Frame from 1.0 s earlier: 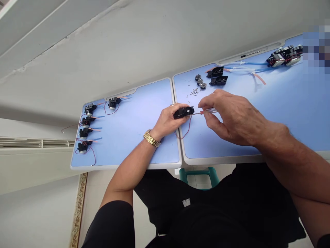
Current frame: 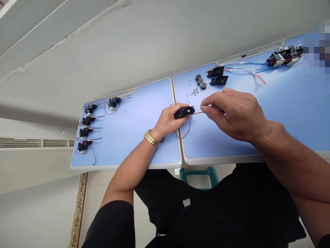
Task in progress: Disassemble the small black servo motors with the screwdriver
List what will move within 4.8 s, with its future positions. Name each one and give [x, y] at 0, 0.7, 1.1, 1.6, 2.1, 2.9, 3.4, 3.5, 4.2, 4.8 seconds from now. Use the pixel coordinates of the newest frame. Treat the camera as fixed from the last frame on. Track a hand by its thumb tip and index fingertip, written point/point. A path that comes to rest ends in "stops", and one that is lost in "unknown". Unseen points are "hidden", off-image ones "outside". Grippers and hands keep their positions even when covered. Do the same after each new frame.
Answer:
right hand: [201, 111]/[200, 112] [203, 108]/[202, 111] [202, 109]/[199, 110] [204, 108]/[201, 109] [207, 107]/[196, 106] [205, 105]/[204, 110] [209, 108]/[198, 109] [208, 109]/[197, 108] [212, 106]/[201, 108] [207, 104]/[199, 107]

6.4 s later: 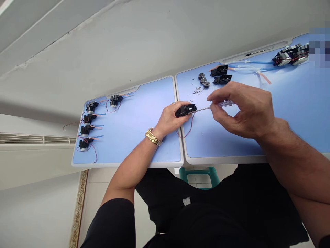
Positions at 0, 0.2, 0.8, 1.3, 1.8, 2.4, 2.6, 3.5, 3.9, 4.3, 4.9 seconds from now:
clear-handled screwdriver: [212, 107] [215, 105] [215, 96] [220, 91] [228, 86] [212, 103] [210, 104] [208, 105] [208, 105] [209, 107] [208, 109]
black servo motor with red wire: [183, 111] [183, 111] [191, 114] [192, 110] [172, 101] [183, 112] [183, 113] [185, 114] stops
black plastic servo cover: [191, 108] [191, 108] [198, 112] [198, 108] [178, 98] [191, 111] [192, 112] [194, 114] stops
left hand: [189, 115]/[192, 107] [189, 115]/[192, 107] [193, 117]/[201, 106] [193, 114]/[200, 103] [179, 106]/[179, 96] [192, 119]/[193, 109] [193, 120]/[194, 110] [194, 121]/[195, 111] stops
right hand: [215, 104]/[207, 106] [217, 102]/[210, 102] [217, 93]/[212, 91] [222, 88]/[215, 84] [221, 87]/[222, 79] [209, 103]/[211, 106] [207, 105]/[208, 107] [205, 106]/[206, 110] [205, 106]/[206, 110] [205, 107]/[206, 110] [208, 109]/[207, 117]

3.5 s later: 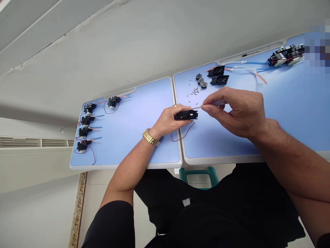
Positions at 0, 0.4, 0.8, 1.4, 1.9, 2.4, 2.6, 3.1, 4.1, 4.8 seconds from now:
right hand: [202, 107]/[203, 111] [202, 106]/[203, 111] [202, 108]/[203, 111] [205, 110]/[204, 117] [207, 110]/[199, 111] [207, 109]/[198, 108] [204, 109]/[202, 111] [207, 108]/[200, 109] [203, 110]/[200, 107] [207, 109]/[199, 103]

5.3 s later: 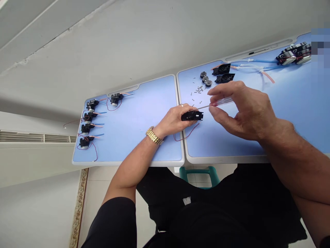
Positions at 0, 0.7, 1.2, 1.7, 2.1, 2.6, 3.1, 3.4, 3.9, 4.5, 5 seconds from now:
clear-handled screwdriver: [212, 105] [218, 99] [216, 98] [228, 89] [228, 88] [215, 105] [207, 108] [206, 108] [205, 113] stops
black servo motor with red wire: [189, 116] [188, 116] [188, 116] [194, 108] [180, 108] [182, 110] [184, 111] stops
black plastic servo cover: [197, 116] [197, 115] [197, 115] [200, 106] [188, 105] [191, 109] stops
left hand: [196, 121]/[200, 114] [195, 120]/[199, 114] [195, 120]/[200, 112] [199, 113]/[202, 104] [190, 111]/[190, 101] [193, 117]/[192, 106] stops
right hand: [211, 107]/[206, 100] [224, 95]/[213, 93] [220, 93]/[211, 92] [230, 85]/[218, 74] [229, 86]/[220, 71] [219, 101]/[208, 99] [209, 108]/[200, 107] [208, 107]/[199, 108] [206, 114]/[195, 116] [205, 112]/[199, 111] [205, 112]/[201, 111]

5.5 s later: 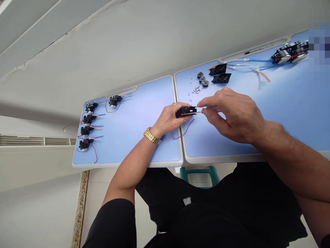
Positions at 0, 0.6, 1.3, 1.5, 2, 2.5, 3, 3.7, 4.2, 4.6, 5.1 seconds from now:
clear-handled screwdriver: [203, 112] [203, 111] [204, 108] [205, 109] [205, 108] [205, 107] [206, 106] [207, 107] [215, 99] [212, 98] [219, 90]
black servo motor with red wire: [183, 112] [183, 112] [183, 112] [183, 112] [183, 112] [183, 112] [183, 112] [183, 112] [183, 113] [184, 114] [189, 106]
left hand: [190, 117]/[192, 109] [190, 117]/[192, 109] [190, 117]/[192, 109] [190, 117]/[192, 109] [190, 117]/[192, 108] [190, 117]/[192, 108] [190, 117]/[192, 109] [190, 117]/[192, 109] [190, 118]/[192, 110] [191, 119]/[195, 111] [193, 111]/[197, 102]
right hand: [206, 109]/[198, 111] [202, 110]/[199, 111] [205, 110]/[196, 106] [204, 108]/[200, 108] [207, 109]/[197, 105] [205, 111]/[197, 104] [204, 111]/[197, 102] [210, 107]/[200, 107] [218, 96]/[208, 92] [216, 93]/[206, 92] [220, 88]/[210, 81]

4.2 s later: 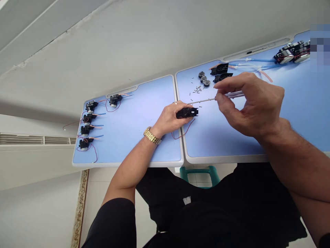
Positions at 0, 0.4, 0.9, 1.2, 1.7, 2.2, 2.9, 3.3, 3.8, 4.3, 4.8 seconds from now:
clear-handled screwdriver: [217, 99] [214, 97] [221, 90] [222, 90] [221, 90] [207, 102] [199, 111] [205, 104] [236, 75] [237, 91] [226, 97]
black servo motor with red wire: [184, 113] [185, 114] [190, 106] [187, 107] [179, 106] [183, 108] [184, 111] [186, 111] [186, 111] [188, 110] [189, 110]
black plastic servo cover: [192, 112] [194, 113] [196, 104] [195, 105] [187, 104] [191, 107] [195, 107] [200, 102] [220, 74] [224, 91] [213, 91]
left hand: [191, 118]/[193, 110] [192, 119]/[196, 110] [193, 111]/[198, 102] [191, 112]/[196, 101] [189, 113]/[189, 102] [194, 117]/[192, 105] [198, 120]/[194, 110] [195, 118]/[193, 112] [194, 119]/[197, 108] [194, 119]/[197, 108] [195, 119]/[200, 107]
right hand: [220, 95]/[210, 92] [218, 93]/[207, 92] [222, 88]/[212, 81] [226, 85]/[216, 82] [220, 88]/[219, 90] [206, 105]/[195, 98] [195, 114]/[193, 106] [199, 107]/[198, 101] [220, 79]/[227, 71] [228, 96]/[230, 89] [216, 102]/[217, 95]

